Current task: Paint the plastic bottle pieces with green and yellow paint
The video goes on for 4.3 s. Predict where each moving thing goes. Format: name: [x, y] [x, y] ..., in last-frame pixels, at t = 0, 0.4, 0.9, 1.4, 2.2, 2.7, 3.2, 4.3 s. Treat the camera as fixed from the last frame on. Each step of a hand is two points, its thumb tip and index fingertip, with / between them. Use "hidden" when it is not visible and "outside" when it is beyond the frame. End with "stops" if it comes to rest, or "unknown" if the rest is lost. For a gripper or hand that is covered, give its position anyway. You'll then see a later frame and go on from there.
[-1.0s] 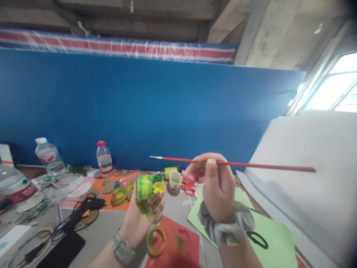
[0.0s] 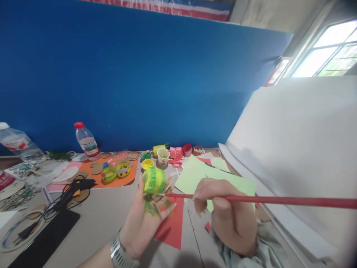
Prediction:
green and yellow painted plastic bottle piece: [154, 181] [154, 182] [156, 179] [160, 185] [173, 216] [176, 222] [178, 209] [168, 205]
long red paintbrush: [237, 199] [224, 193] [221, 187] [219, 182] [248, 189] [258, 195] hidden [251, 187]
left hand: [147, 177]/[159, 178] [146, 179]/[160, 178] [160, 189]/[153, 170] [169, 191]/[169, 176] [182, 226]/[182, 213] [179, 237]/[175, 202] [178, 215]/[176, 201] [169, 213]/[162, 194]
right hand: [219, 195]/[200, 196] [209, 190]/[195, 189] unknown

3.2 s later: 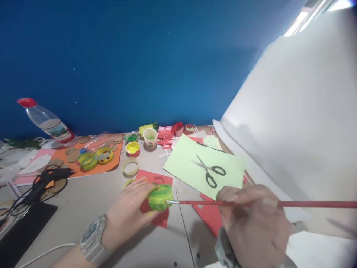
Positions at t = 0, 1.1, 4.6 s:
green and yellow painted plastic bottle piece: [160, 197] [146, 197] hidden
long red paintbrush: hidden [250, 177] [159, 112]
left hand: [160, 205]/[158, 189] [147, 207]/[140, 186] unknown

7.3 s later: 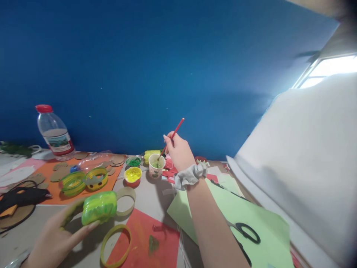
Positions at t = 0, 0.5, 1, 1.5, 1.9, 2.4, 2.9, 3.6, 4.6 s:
green and yellow painted plastic bottle piece: [99, 208] [99, 208] [100, 208] [100, 207] [100, 207] [102, 220] [103, 229] [100, 232] [106, 228]
left hand: [95, 219]/[89, 202] [95, 217]/[90, 203] [98, 216]/[92, 203] [98, 218]/[92, 203] [97, 215]/[91, 203] [92, 232]/[99, 213] [90, 243]/[100, 232] [89, 243]/[98, 232] [91, 238]/[102, 235]
right hand: [165, 136]/[165, 142] [164, 137]/[163, 140] [167, 141]/[164, 141] [167, 143]/[165, 144] [168, 145]/[166, 146] [162, 139]/[160, 147] [157, 140]/[161, 149] [161, 143]/[161, 150] [160, 146]/[162, 150]

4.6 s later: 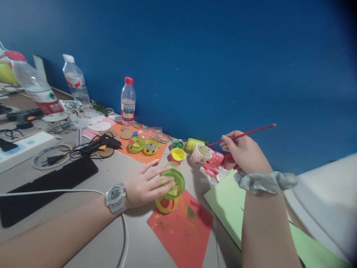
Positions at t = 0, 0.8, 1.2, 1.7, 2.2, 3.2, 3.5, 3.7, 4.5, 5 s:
green and yellow painted plastic bottle piece: [172, 183] [162, 169] [157, 156] [160, 160] [162, 162] [163, 167] stops
long red paintbrush: [233, 138] [272, 130] [217, 134] [205, 138] [309, 128] [259, 170] [261, 168] [261, 167] [271, 164] [224, 144]
left hand: [163, 185]/[170, 187] [161, 175]/[158, 160] [159, 164]/[151, 152] [161, 167]/[153, 154] [161, 169]/[155, 156] [162, 175]/[157, 160] stops
right hand: [224, 137]/[223, 141] [262, 124]/[253, 137] [210, 131]/[211, 139] [197, 138]/[199, 144] [292, 112]/[269, 132] [239, 157]/[232, 172] [239, 155]/[231, 169] [245, 156]/[236, 171] [267, 151]/[255, 166] [219, 141]/[219, 145]

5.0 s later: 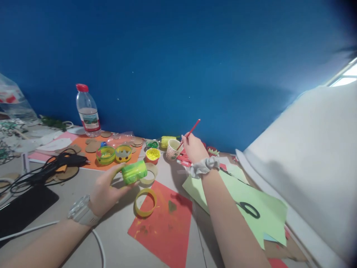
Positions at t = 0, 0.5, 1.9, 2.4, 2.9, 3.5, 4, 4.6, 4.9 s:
long red paintbrush: [187, 136] [189, 136] [203, 127] [199, 127] [201, 126] [198, 129] [202, 126] [170, 155] [169, 156]
right hand: [182, 134]/[184, 138] [180, 136]/[183, 138] [195, 125]/[194, 129] [194, 125]/[192, 131] [196, 123]/[194, 130] [196, 129]/[191, 129] [201, 124]/[198, 132] [162, 159]/[171, 169] [162, 162]/[170, 171]

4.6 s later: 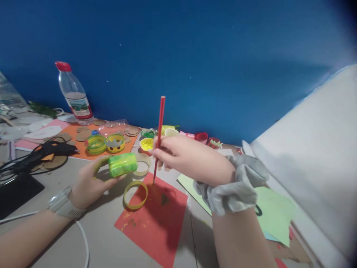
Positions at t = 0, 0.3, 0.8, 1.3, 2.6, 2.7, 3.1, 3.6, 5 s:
long red paintbrush: [158, 145] [158, 147] [200, 138] [199, 188] outside outside [233, 254] outside outside
right hand: [148, 150]/[158, 162] [148, 153]/[158, 164] [186, 138]/[188, 155] [174, 193]/[177, 211] [190, 255]/outside [193, 259]/outside [212, 237]/[204, 259] outside outside

